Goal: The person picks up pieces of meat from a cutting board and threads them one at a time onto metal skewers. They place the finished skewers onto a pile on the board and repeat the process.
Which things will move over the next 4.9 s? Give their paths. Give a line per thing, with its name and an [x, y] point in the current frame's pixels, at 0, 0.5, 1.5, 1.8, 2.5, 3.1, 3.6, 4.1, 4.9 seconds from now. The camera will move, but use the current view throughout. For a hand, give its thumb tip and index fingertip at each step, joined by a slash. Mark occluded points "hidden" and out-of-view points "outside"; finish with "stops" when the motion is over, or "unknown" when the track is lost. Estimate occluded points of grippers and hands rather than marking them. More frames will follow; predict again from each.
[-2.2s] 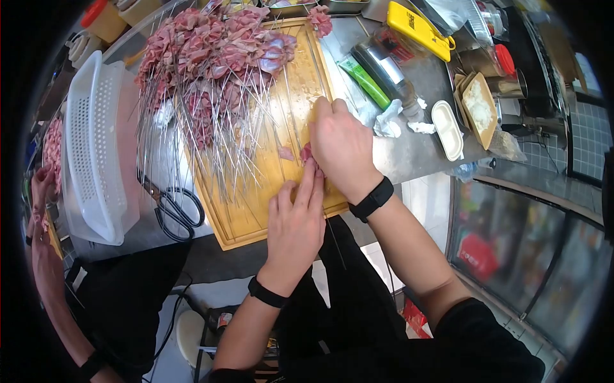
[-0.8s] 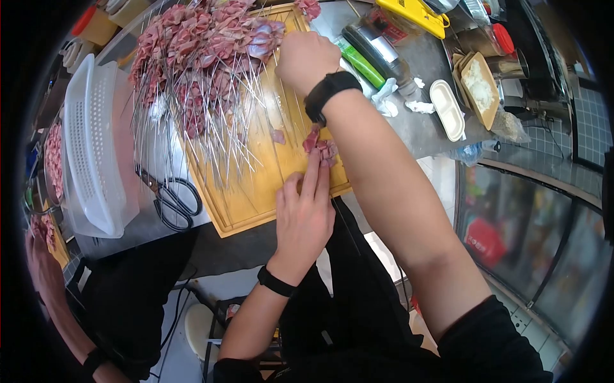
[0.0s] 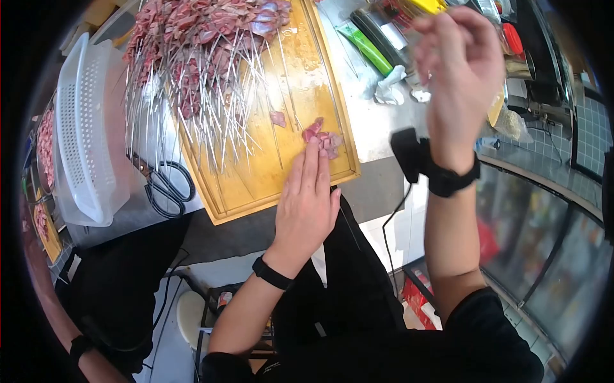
metal skewer: [351, 168] [385, 238] [349, 201] [347, 201] [337, 208] [339, 204] [338, 200] [332, 201] [330, 202]
left hand: [333, 191]/[325, 153] [330, 164]/[338, 150] [325, 155]/[331, 146] [328, 154]/[332, 148] [321, 171]/[333, 162] [325, 157]/[331, 148] [322, 154]/[333, 146] [321, 160]/[332, 150] [322, 160]/[332, 152]
right hand: [440, 19]/[443, 8] [381, 198]/[379, 190] [368, 215]/[369, 207] [365, 215]/[366, 208] [357, 219]/[358, 212] [362, 220]/[361, 212] [360, 216]/[360, 207] [353, 218]/[356, 211] [351, 219]/[353, 210]

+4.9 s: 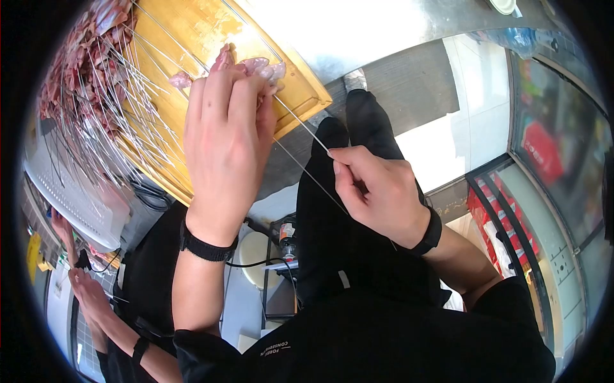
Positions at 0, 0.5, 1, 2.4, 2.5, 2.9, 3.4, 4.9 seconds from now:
metal skewer: [319, 141] [304, 138] [312, 138] [312, 132] [313, 133] [303, 125] [304, 117] [293, 111]
clump of raw meat slices: [249, 68] [248, 75] [264, 89] [263, 83] [264, 83] [257, 76] [260, 83] [246, 86]
left hand: [259, 102]/[260, 89] [264, 113]/[268, 101] [255, 79]/[251, 66] [248, 81]/[245, 74] [248, 80]/[246, 71] [257, 93]/[256, 84] [242, 62]/[231, 61] [216, 66]/[210, 61]
right hand: [337, 171]/[337, 159] [318, 161]/[313, 148] [326, 163]/[323, 154] [332, 160]/[332, 150] [332, 161]/[332, 152] [318, 146]/[311, 134] [323, 146]/[324, 135] [316, 135]/[309, 123]

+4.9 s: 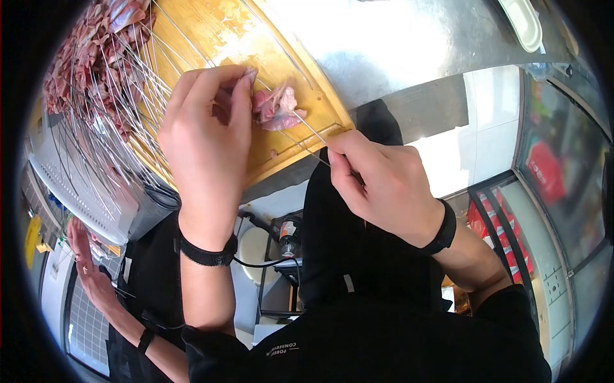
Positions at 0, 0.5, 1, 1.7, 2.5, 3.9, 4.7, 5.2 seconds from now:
metal skewer: [307, 149] [307, 149] [292, 133] outside [199, 375] hidden hidden hidden
metal skewer: [318, 135] [319, 128] [286, 102] outside [205, 374] hidden hidden hidden
clump of raw meat slices: [272, 105] [271, 103] [264, 95] outside [123, 345] hidden hidden hidden
raw meat scraps: hidden hidden hidden [99, 207] [99, 207] hidden hidden [112, 167]
right hand: [337, 160]/[333, 150] [342, 154]/[338, 144] [304, 126]/[307, 124] outside outside/[248, 375] unknown

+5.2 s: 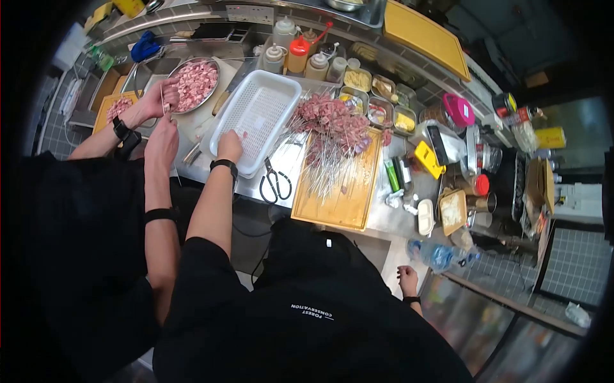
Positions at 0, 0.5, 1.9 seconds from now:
left hand: [239, 142]/[237, 141] [229, 132]/[230, 121] [263, 143]/[272, 133]
right hand: [402, 268]/[397, 268] [402, 263]/[399, 265] [392, 257]/[389, 258]

